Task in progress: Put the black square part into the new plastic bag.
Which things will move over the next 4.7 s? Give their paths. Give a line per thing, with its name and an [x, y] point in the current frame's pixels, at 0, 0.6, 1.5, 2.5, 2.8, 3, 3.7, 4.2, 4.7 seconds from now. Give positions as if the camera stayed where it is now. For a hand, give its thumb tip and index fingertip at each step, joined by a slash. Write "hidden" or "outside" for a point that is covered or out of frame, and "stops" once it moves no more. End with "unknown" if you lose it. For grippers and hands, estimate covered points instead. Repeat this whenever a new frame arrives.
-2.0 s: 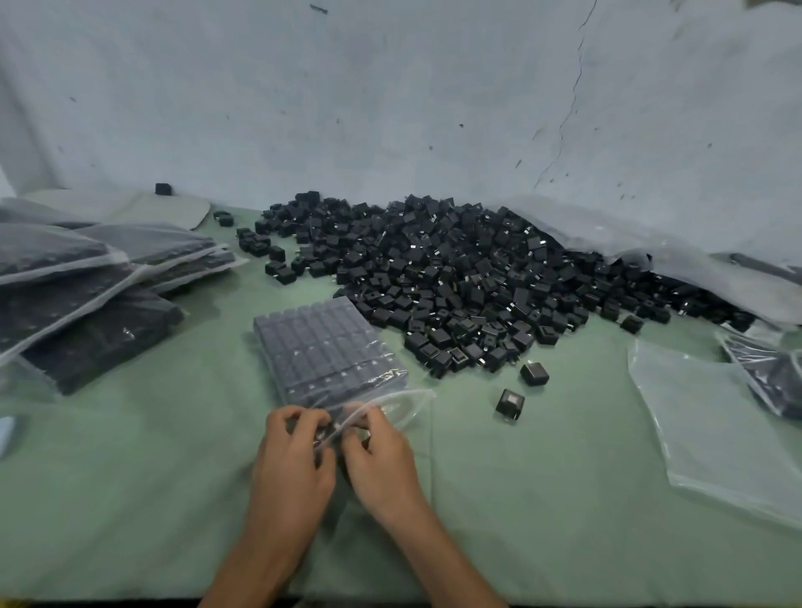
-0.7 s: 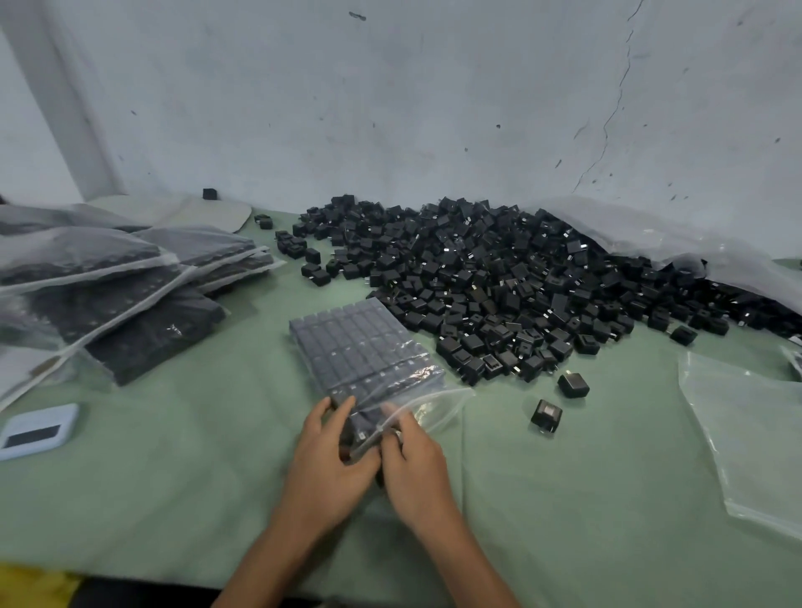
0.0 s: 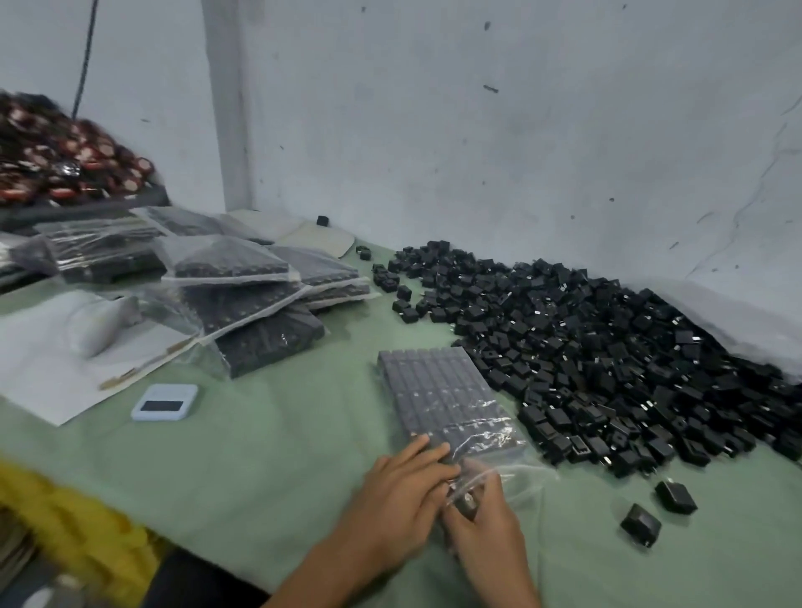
black square plug adapter: [640, 525] [640, 525] [624, 538] [492, 502] [493, 502] [493, 503] hidden hidden hidden
left hand: [445, 482]/[459, 460] [440, 498]/[470, 474] [471, 529]/[465, 489] [459, 505]/[463, 490] [459, 507]/[466, 487] [460, 506]/[467, 488] [466, 498]/[489, 482] [461, 501]/[482, 487] [459, 500]/[479, 488]
right hand: [435, 504]/[453, 469] [529, 517]/[517, 503] [584, 544]/[604, 503] [468, 498]/[466, 484] [466, 492]/[468, 488] [474, 495]/[469, 484] [475, 495]/[475, 494] [575, 464]/[561, 431] [567, 452]/[572, 451]

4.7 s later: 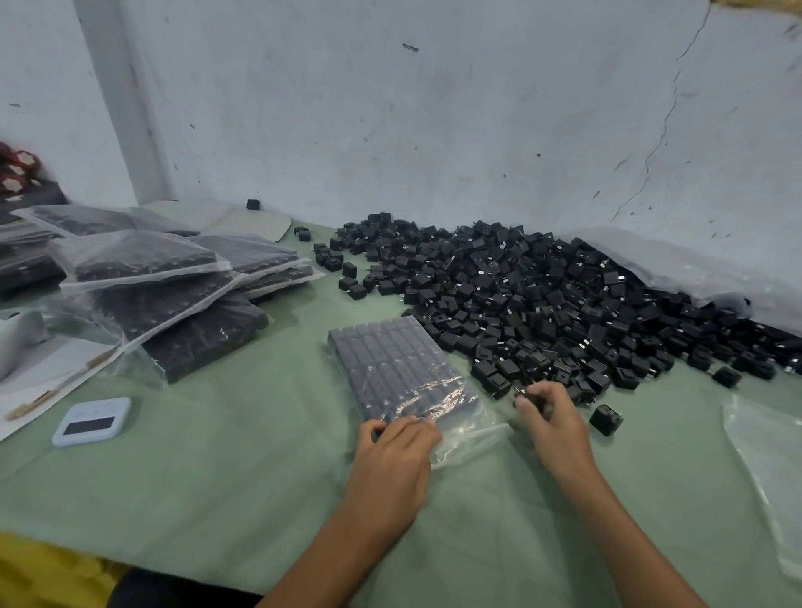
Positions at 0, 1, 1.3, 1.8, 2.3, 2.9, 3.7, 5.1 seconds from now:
black square plug adapter: [535, 401] [449, 445] [455, 448] [460, 447] hidden hidden hidden hidden
black square plug adapter: hidden [532, 398] [532, 398] [532, 398] [532, 398] [529, 400] [542, 431] [462, 435]
left hand: [423, 461]/[440, 446] [430, 435]/[434, 435] [433, 434]/[437, 437] [429, 452]/[447, 426] [431, 459]/[452, 430] [432, 456]/[449, 434] [438, 450]/[452, 430] [433, 435]/[453, 414]
right hand: [517, 398]/[522, 396] [451, 448]/[450, 435] [448, 438]/[446, 439] [451, 438]/[445, 431] [451, 443]/[442, 437] [533, 420]/[530, 385] [520, 441]/[535, 403] [463, 441]/[459, 428]

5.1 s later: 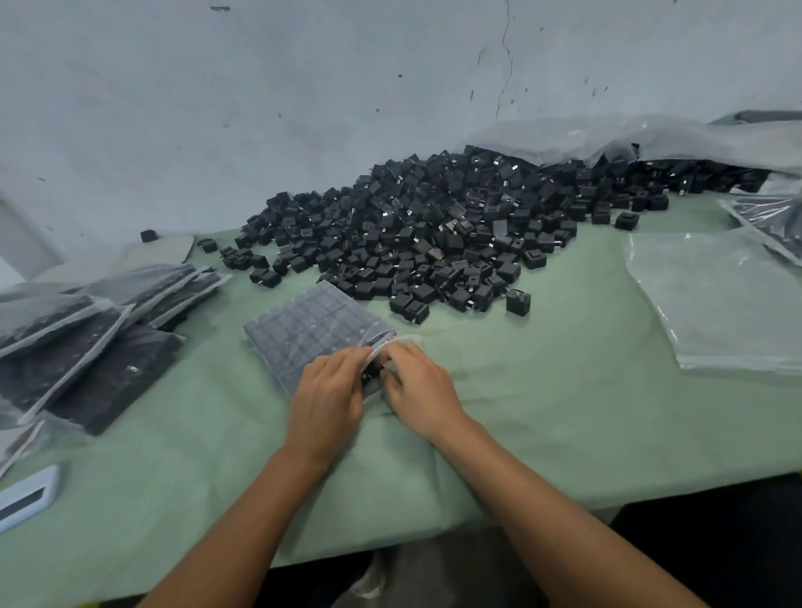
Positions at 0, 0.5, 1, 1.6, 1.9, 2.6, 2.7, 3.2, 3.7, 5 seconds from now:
black square plug adapter: [518, 302] [518, 302] [513, 301] [513, 308] [471, 325] [396, 354] [393, 353] [397, 360] hidden hidden
black square plug adapter: hidden hidden hidden hidden hidden hidden hidden hidden [460, 319] [431, 351]
left hand: [354, 378]/[369, 353] [355, 393]/[380, 367] [359, 391]/[381, 371] [357, 391]/[379, 368] [373, 350]/[376, 330] [374, 339]/[372, 345] [374, 340]/[371, 343] [376, 365]/[382, 358] [383, 369]/[394, 345] [381, 367]/[394, 348]
right hand: [385, 373]/[378, 362] [396, 377]/[386, 374] [511, 314]/[502, 294] [502, 311]/[510, 297] [440, 323]/[461, 318] [388, 361]/[402, 349] [388, 357]/[400, 346] [403, 357]/[400, 359] [454, 322]/[450, 315] [417, 347]/[419, 335]

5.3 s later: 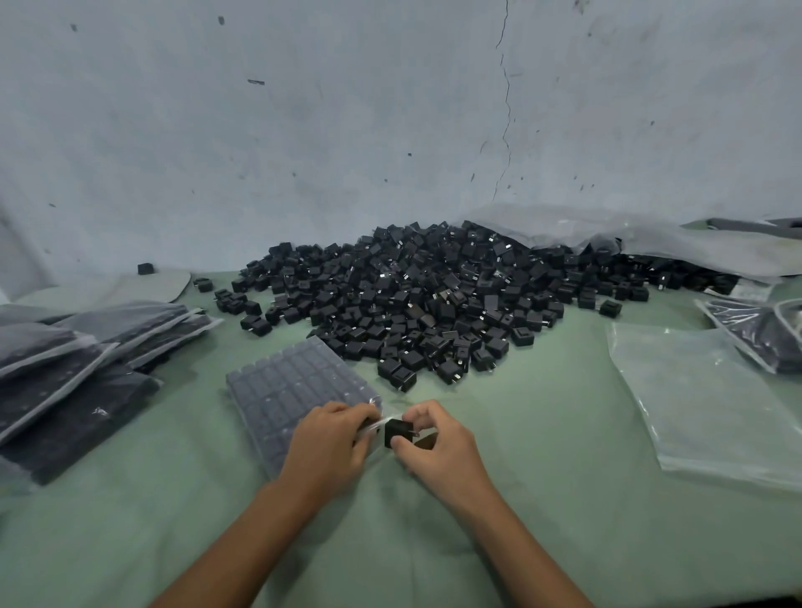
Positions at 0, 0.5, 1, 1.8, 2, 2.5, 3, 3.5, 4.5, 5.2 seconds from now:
left hand: [373, 432]/[376, 420] [378, 425]/[375, 417] [380, 417]/[373, 417] [368, 433]/[369, 429] [369, 442]/[375, 433] [377, 424]/[382, 416] [374, 426]/[382, 422] [375, 427]/[385, 425] [323, 470]/[328, 457] [326, 470]/[320, 457]
right hand: [394, 441]/[403, 422] [392, 450]/[396, 428] [389, 450]/[396, 427] [391, 441]/[399, 423] [391, 441]/[399, 423] [384, 430]/[396, 414] [387, 425]/[394, 411] [397, 411]/[402, 412] [386, 420]/[399, 430] [398, 393]/[405, 381]

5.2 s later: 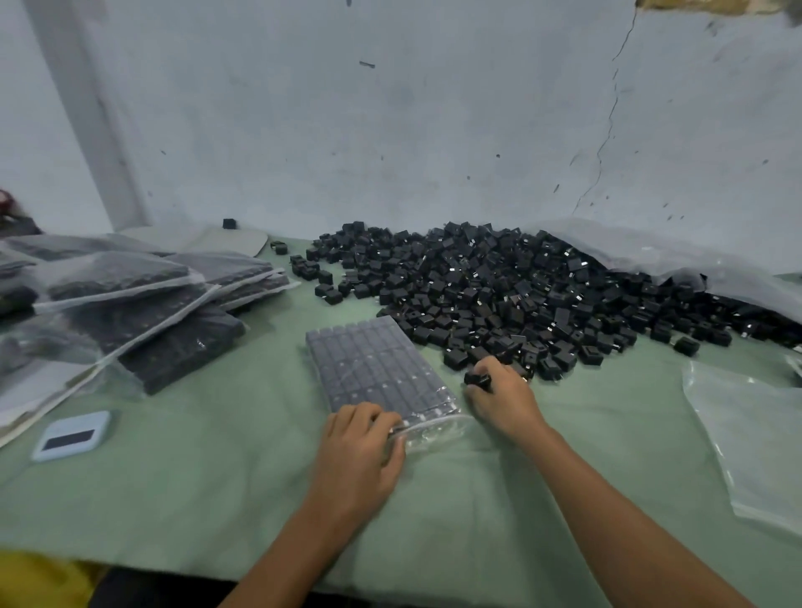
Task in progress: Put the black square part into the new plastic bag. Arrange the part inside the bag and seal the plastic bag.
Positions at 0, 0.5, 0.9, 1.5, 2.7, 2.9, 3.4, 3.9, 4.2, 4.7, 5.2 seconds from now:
clear zip bag filled with black adapters: [380, 379] [376, 378] [373, 378] [371, 379] [376, 381] [376, 381] [377, 379] [386, 396] [389, 401] [394, 395] [399, 392]
black square plug adapter: [477, 380] [408, 431] hidden hidden hidden hidden hidden hidden hidden hidden hidden
left hand: [399, 438]/[395, 425] [390, 417]/[396, 412] [387, 419]/[395, 411] [388, 418]/[395, 422] [397, 419]/[402, 423] [396, 425]/[405, 430] [398, 430]/[403, 435] [399, 431]/[405, 435] [401, 484]/[387, 417] [395, 465]/[393, 423] [377, 462]/[371, 452]
right hand: [465, 384]/[473, 374] [396, 452]/[404, 427] [398, 443]/[392, 430] [386, 428]/[373, 375] [365, 424]/[365, 366] [369, 428]/[363, 368] [368, 426]/[365, 367] [378, 447]/[385, 391] [409, 484]/[415, 429] [458, 454]/[453, 437] [486, 439]/[478, 414]

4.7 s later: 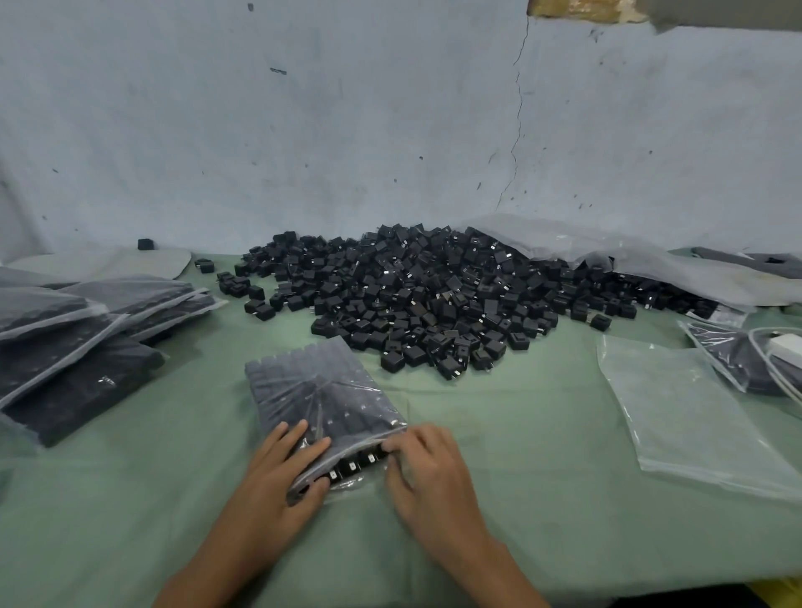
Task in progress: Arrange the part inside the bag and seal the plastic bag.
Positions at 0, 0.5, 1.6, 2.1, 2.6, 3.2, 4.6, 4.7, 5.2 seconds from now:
left hand: [329, 478]/[326, 435] [309, 478]/[303, 469] [279, 487]/[274, 514] [282, 486]/[274, 511] [290, 483]/[277, 512] [285, 482]/[275, 517] [312, 472]/[314, 484] [311, 471]/[317, 485] [321, 465]/[335, 475]
right hand: [391, 457]/[385, 440] [421, 436]/[412, 413] [420, 442]/[412, 425] [421, 444]/[412, 429] [422, 447]/[413, 431] [419, 442]/[413, 423] [396, 443]/[398, 431] [381, 441]/[395, 431] [329, 458]/[340, 420]

